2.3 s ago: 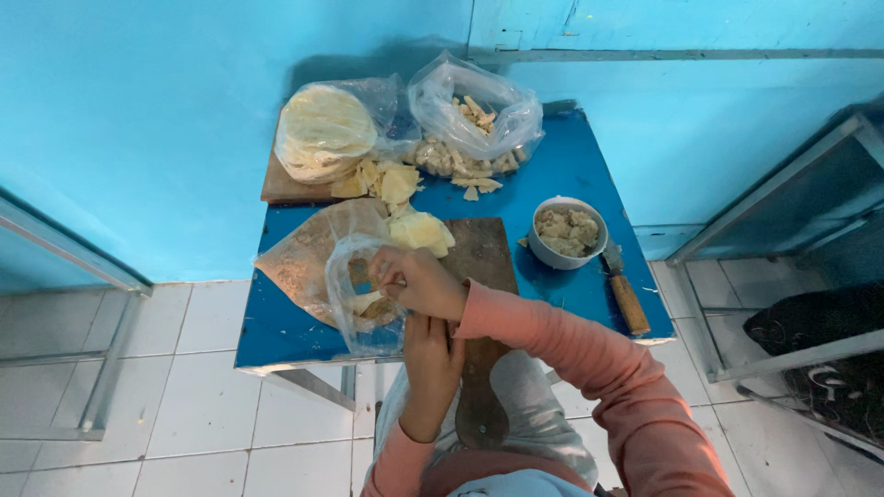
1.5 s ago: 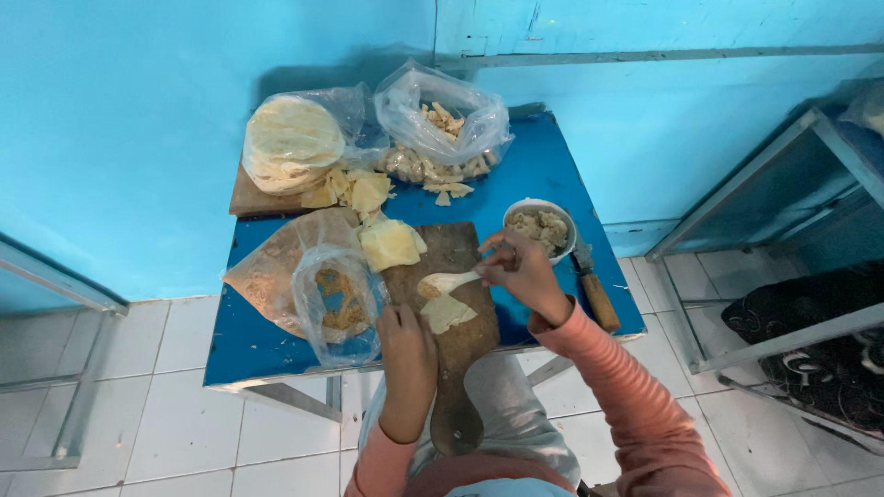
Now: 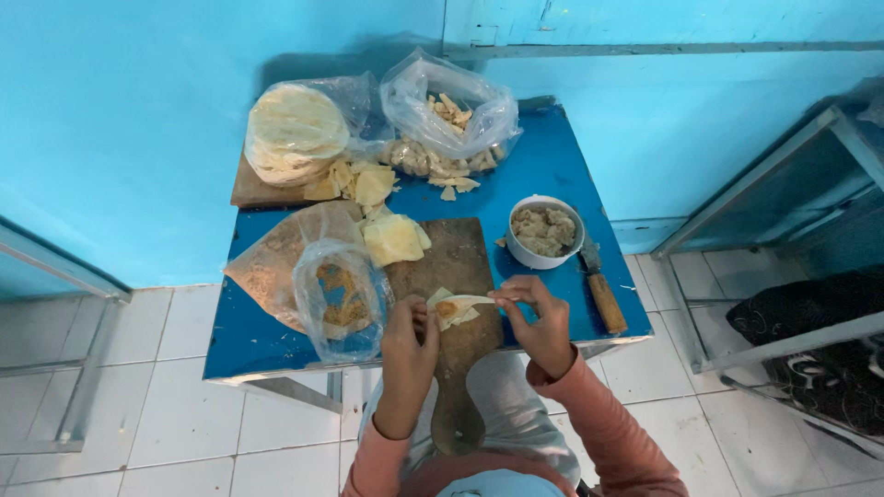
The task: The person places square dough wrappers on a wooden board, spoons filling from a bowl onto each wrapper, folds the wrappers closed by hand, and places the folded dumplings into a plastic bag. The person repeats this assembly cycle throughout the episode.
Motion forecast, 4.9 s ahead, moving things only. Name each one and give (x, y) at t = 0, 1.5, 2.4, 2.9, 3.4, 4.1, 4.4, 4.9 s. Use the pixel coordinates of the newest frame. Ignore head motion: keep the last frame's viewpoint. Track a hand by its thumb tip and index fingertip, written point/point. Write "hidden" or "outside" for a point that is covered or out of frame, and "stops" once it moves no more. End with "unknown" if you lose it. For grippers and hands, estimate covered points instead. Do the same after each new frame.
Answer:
white plastic spoon: (466, 302) (376, 287) (345, 294) stops
left hand: (433, 315)/(424, 304) (431, 322)/(420, 318) (433, 319)/(427, 307) (435, 321)/(431, 308) (435, 322)/(436, 314) (435, 322)/(432, 313) (435, 322)/(433, 313) (436, 324)/(441, 310)
right hand: (500, 297)/(509, 284) (410, 278)/(404, 262) (461, 311)/(470, 277) (450, 315)/(466, 278) (454, 310)/(469, 276) (446, 321)/(446, 291) (448, 321)/(458, 285) (460, 311)/(474, 277)

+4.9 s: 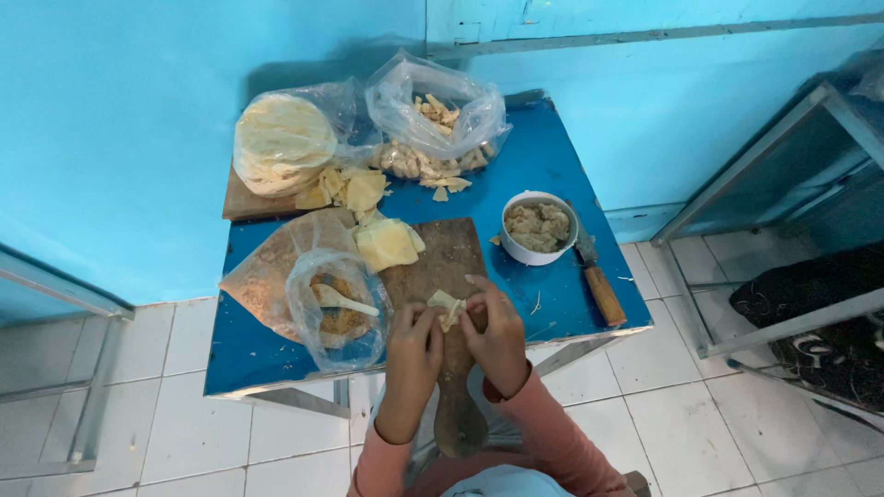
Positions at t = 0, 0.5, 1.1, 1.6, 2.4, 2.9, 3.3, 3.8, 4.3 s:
dough wrapper with filling: (446, 308) (445, 307) (440, 304) (440, 304) (439, 304) (437, 300) (437, 297) stops
left hand: (436, 325)/(440, 311) (439, 328)/(445, 313) (437, 325)/(436, 316) (438, 325)/(437, 314) (435, 322)/(435, 311) (432, 312)/(430, 299) (428, 304)/(428, 298) (422, 295)/(422, 289) (435, 301)/(417, 278)
right hand: (460, 311)/(471, 277) (458, 314)/(468, 283) (452, 329)/(451, 304) (455, 323)/(451, 296) (448, 317)/(443, 289) (453, 305)/(436, 272) (442, 306)/(432, 281) (450, 298)/(431, 271) (441, 303)/(440, 259)

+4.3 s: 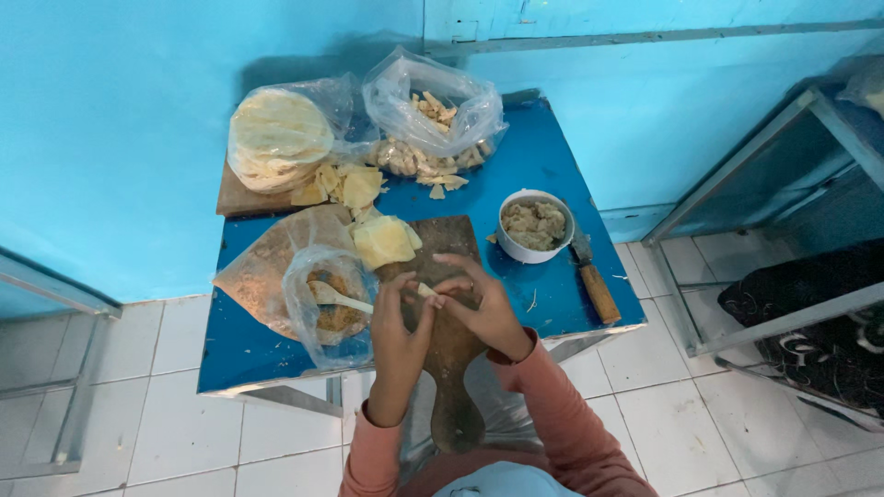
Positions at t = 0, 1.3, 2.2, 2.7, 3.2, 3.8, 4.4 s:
square dough wrapper: hidden hidden (423, 313) (459, 288) (433, 260) (441, 258) (441, 258)
square dough wrapper: hidden hidden hidden (425, 326) (425, 323) (427, 313) (440, 302)
left hand: (431, 299)/(414, 276) (434, 328)/(429, 314) (421, 331)/(420, 317) (417, 327)/(413, 322) (413, 328)/(409, 322) (405, 322)/(417, 308) (436, 317)/(417, 291)
right hand: (438, 301)/(436, 257) (406, 232)/(394, 200) (434, 334)/(441, 298) (469, 282)/(477, 250) (442, 269)/(433, 244) (433, 319)/(435, 281) (454, 306)/(451, 271)

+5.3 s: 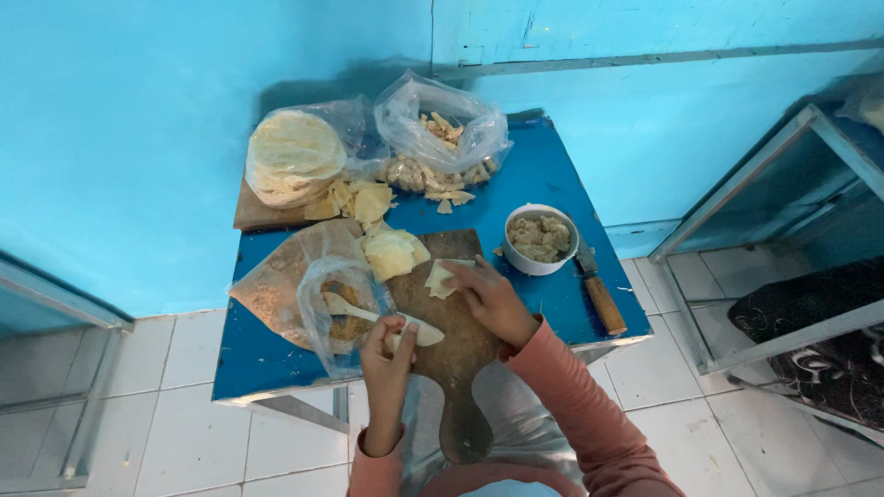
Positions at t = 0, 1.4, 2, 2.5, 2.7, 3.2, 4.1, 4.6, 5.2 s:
square dough wrapper: (421, 331) (461, 301) (466, 300) (460, 303) (460, 302) (457, 303) (466, 295) stops
left hand: (414, 327)/(410, 327) (443, 316)/(436, 307) (453, 313)/(440, 295) (445, 318)/(434, 297) (445, 314)/(435, 293) (443, 310)/(435, 293) (437, 312)/(429, 295) (440, 311)/(428, 305) (433, 312)/(425, 306)
right hand: (460, 289)/(440, 266) (460, 306)/(466, 265) (473, 292)/(469, 260) (459, 287)/(459, 254) (458, 283)/(457, 249) (453, 290)/(437, 257) (461, 283)/(455, 246) (464, 289)/(459, 254) (467, 287)/(463, 252)

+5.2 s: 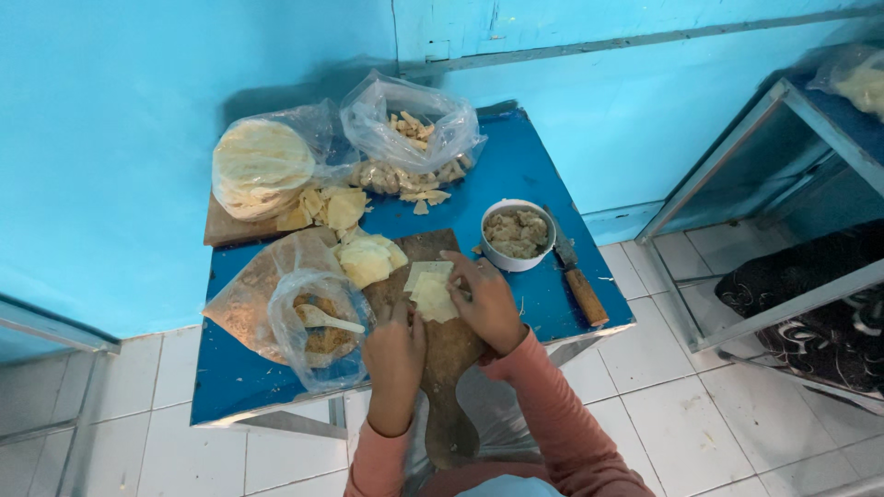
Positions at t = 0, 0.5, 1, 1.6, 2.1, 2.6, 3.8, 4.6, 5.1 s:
square dough wrapper: hidden (407, 324) (438, 327) (441, 316) (436, 318) stops
torn dough wrapper piece: hidden hidden hidden hidden hidden hidden (421, 323) (430, 317) (429, 279)
left hand: (418, 314)/(409, 308) (426, 313)/(405, 295) (430, 340)/(433, 297) (428, 321)/(421, 300) (417, 340)/(423, 330) (425, 343)/(427, 328) (414, 334)/(419, 327) (423, 328)/(419, 304) (408, 331)/(402, 309)
right hand: (450, 287)/(443, 252) (464, 310)/(467, 279) (450, 322)/(457, 288) (462, 307)/(461, 273) (463, 332)/(454, 306) (413, 293)/(392, 263) (444, 326)/(436, 281) (437, 304)/(428, 262) (402, 240)/(386, 206)

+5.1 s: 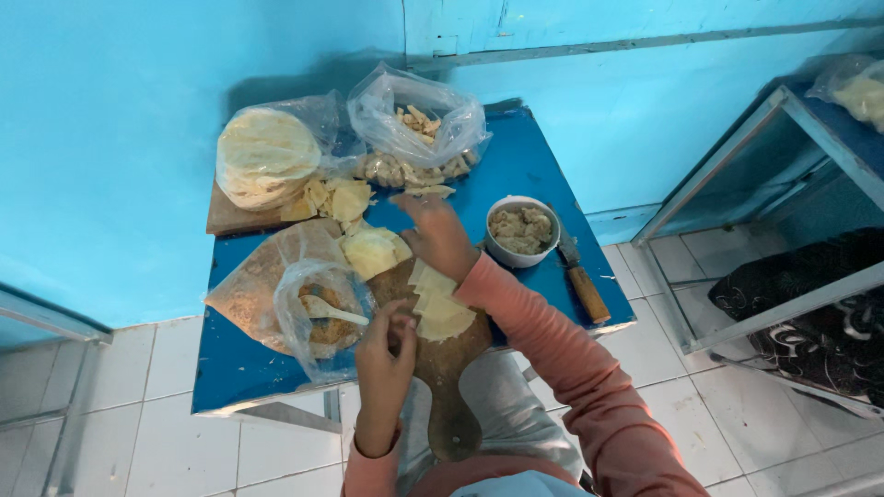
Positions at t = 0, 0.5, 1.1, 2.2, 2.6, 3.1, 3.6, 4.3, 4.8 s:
torn dough wrapper piece: (436, 272) (435, 235) stops
square dough wrapper: hidden (365, 248) (441, 317) (452, 319) (445, 332) (445, 334) (458, 346) (436, 326) (439, 331)
square dough wrapper: hidden hidden hidden (412, 324) (425, 332) (439, 338) (428, 342) (379, 342) (384, 341)
left hand: (409, 325)/(404, 303) (408, 322)/(404, 306) (439, 331)/(431, 321) (391, 326)/(397, 323) (421, 330)/(420, 332) (436, 339)/(437, 334) (418, 335)/(422, 332) (354, 341)/(360, 334) (360, 339)/(366, 332)
right hand: (405, 235)/(390, 200) (380, 245)/(367, 216) (445, 330)/(458, 273) (473, 326)/(475, 276) (450, 334)/(466, 293) (445, 341)/(468, 294) (471, 335)/(477, 296) (442, 350)/(441, 327) (467, 334)/(474, 315)

